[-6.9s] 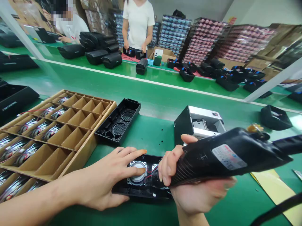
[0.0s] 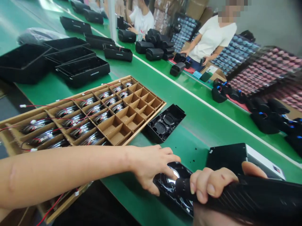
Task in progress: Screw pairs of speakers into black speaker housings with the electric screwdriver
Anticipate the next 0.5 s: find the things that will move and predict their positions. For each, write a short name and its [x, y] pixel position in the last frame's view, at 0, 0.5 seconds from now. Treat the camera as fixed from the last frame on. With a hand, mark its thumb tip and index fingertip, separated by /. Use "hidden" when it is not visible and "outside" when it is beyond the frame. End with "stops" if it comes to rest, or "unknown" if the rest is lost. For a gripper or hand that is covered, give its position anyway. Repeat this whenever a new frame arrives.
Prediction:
black electric screwdriver: [245, 198] [225, 186]
right hand: [300, 221]/[248, 164] outside/[225, 158]

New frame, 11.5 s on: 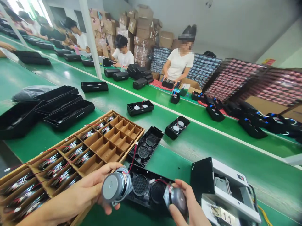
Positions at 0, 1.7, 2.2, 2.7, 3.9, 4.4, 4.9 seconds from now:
round silver speaker driver: [116, 186] hidden hidden [102, 200] [143, 187] stops
round silver speaker driver: [176, 199] [159, 193] [160, 195] [161, 195] [158, 192] stops
right hand: [172, 203]/[173, 184] [160, 195]/[160, 182] [164, 198]/[160, 184] [164, 198]/[160, 183] [163, 197]/[157, 193] [162, 199]/[157, 196] [158, 219]/[159, 199]

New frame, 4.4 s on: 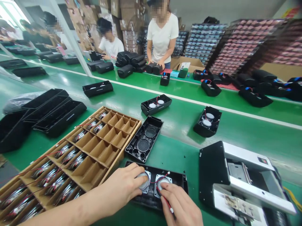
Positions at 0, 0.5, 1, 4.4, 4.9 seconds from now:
round silver speaker driver: [163, 186] [175, 222] stops
left hand: [139, 189]/[146, 183] [138, 188]/[145, 181] [155, 223]/[173, 192] [166, 219]/[171, 205] [163, 216]/[170, 204]
right hand: [166, 196]/[160, 193] [161, 221]/[161, 197] unknown

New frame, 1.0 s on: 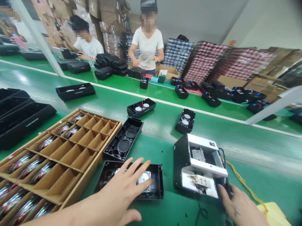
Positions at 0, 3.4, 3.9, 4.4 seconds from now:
left hand: [134, 215]/[149, 183] [143, 208]/[148, 194] [141, 207]/[147, 194] [140, 205]/[150, 191]

